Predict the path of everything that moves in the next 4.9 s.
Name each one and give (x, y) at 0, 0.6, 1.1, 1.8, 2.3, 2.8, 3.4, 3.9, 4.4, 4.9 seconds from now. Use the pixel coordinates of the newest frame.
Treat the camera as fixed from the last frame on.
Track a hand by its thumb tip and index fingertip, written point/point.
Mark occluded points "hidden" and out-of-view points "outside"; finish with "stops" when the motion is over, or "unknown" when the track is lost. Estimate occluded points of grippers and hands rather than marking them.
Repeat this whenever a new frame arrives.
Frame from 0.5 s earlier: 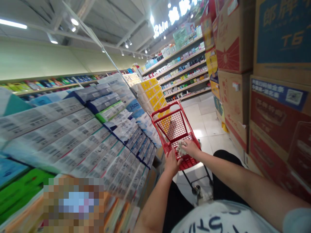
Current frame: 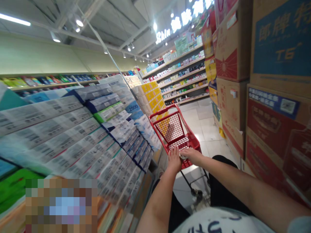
crumpled grayish cleaning rag: (183, 156) (186, 152) (189, 159) (188, 162) (188, 162) (195, 160) (196, 159) (186, 163) (190, 161) (187, 158)
left hand: (181, 158)/(179, 147) (185, 159)/(184, 151) (182, 162)/(182, 154) (183, 160)/(183, 151) stops
right hand: (187, 158)/(179, 156) (190, 155)/(184, 150) (188, 163)/(184, 162) (189, 161)/(186, 161) (188, 166)/(183, 164) (194, 159)/(192, 155) (192, 163)/(187, 161) (189, 166)/(184, 166) (187, 156)/(183, 155) (193, 167)/(185, 163)

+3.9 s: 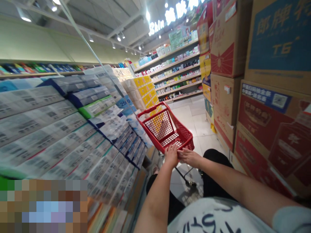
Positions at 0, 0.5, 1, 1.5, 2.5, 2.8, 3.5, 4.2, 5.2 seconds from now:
left hand: (177, 158)/(177, 146) (178, 158)/(177, 146) (178, 158)/(177, 146) (178, 158)/(177, 146) (178, 158)/(177, 147) (177, 158)/(177, 147) (180, 153)/(178, 146) (179, 158)/(175, 147) (177, 165)/(177, 153)
right hand: (184, 161)/(179, 161) (182, 152)/(178, 151) (188, 162)/(180, 159) (191, 168)/(183, 163) (188, 163)/(181, 159) (189, 160)/(184, 158) (184, 159)/(178, 154) (188, 163)/(180, 156) (185, 163)/(178, 158)

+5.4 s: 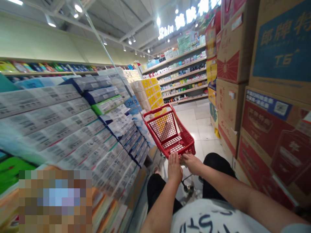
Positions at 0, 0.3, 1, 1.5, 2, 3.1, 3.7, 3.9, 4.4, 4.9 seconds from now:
crumpled grayish cleaning rag: (183, 161) (183, 160) (182, 157) (182, 160) (179, 162) hidden (174, 162) (175, 163) (177, 166) (180, 164)
left hand: (178, 166)/(177, 153) (177, 166)/(177, 154) (178, 166)/(178, 153) (178, 168)/(178, 154) (174, 164)/(173, 153) (169, 165)/(168, 157) (170, 162)/(169, 155) (171, 163)/(169, 155) (170, 164)/(170, 154) (172, 166)/(171, 154)

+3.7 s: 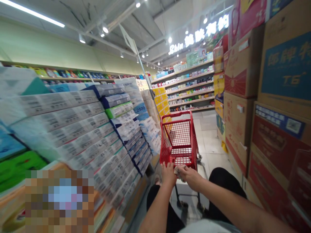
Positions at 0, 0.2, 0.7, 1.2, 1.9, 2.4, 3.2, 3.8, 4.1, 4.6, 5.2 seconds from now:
crumpled grayish cleaning rag: (179, 172) (179, 174) (181, 177) (185, 176) (184, 173) (185, 176) (186, 179) (187, 181) (187, 183) (188, 182) (190, 180)
left hand: (174, 172)/(173, 165) (175, 174)/(173, 164) (174, 174)/(174, 163) (176, 176)/(176, 163) (176, 178)/(178, 162) (177, 177)/(178, 162) (179, 179)/(179, 162) (182, 180)/(181, 163) (184, 179)/(181, 163) (182, 179)/(181, 163) (180, 177)/(181, 162)
right hand: (184, 179)/(177, 173) (185, 182)/(179, 177) (185, 184)/(179, 178) (188, 187)/(183, 181) (186, 184)/(182, 178) (190, 188)/(183, 182) (191, 186)/(184, 180) stops

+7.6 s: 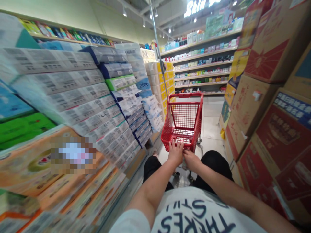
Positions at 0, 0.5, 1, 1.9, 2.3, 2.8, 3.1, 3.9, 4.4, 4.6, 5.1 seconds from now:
small red shopping cart: (183, 131) (181, 129) (180, 130) (180, 130) (180, 130) (183, 132) (187, 132) (189, 131) (188, 131) (186, 130) (184, 130)
crumpled grayish cleaning rag: (185, 159) (185, 157) (182, 158) (180, 152) (180, 153) (174, 154) (176, 155) (179, 158) stops
left hand: (182, 154)/(183, 143) (177, 151)/(178, 141) (177, 151)/(176, 141) (177, 152)/(176, 142) (178, 155)/(177, 143) (171, 154)/(172, 145) (172, 154)/(173, 145) stops
right hand: (185, 159)/(180, 155) (188, 157)/(183, 155) (183, 157)/(179, 153) (181, 149)/(177, 142) (182, 151)/(181, 146) (175, 152)/(173, 146) (177, 151)/(172, 147) (183, 158)/(174, 158) (177, 159)/(173, 157) unknown

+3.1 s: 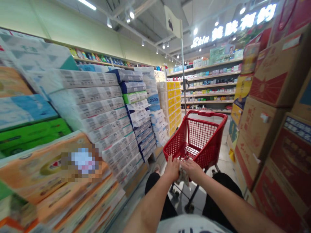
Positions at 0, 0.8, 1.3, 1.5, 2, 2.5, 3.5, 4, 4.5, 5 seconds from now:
crumpled grayish cleaning rag: (183, 173) (186, 177) (185, 178) (184, 178) (184, 179) (183, 175) (181, 172) (182, 171) (183, 169) (187, 166)
left hand: (179, 172)/(180, 162) (183, 171)/(182, 161) (181, 171)/(180, 160) (181, 171)/(180, 161) (181, 172)/(180, 160) (181, 172)/(180, 160) (180, 174)/(179, 160) (180, 172)/(179, 161) (180, 170)/(180, 161) (186, 169)/(186, 157)
right hand: (184, 169)/(179, 164) (190, 178)/(181, 176) (184, 178)/(179, 175) unknown

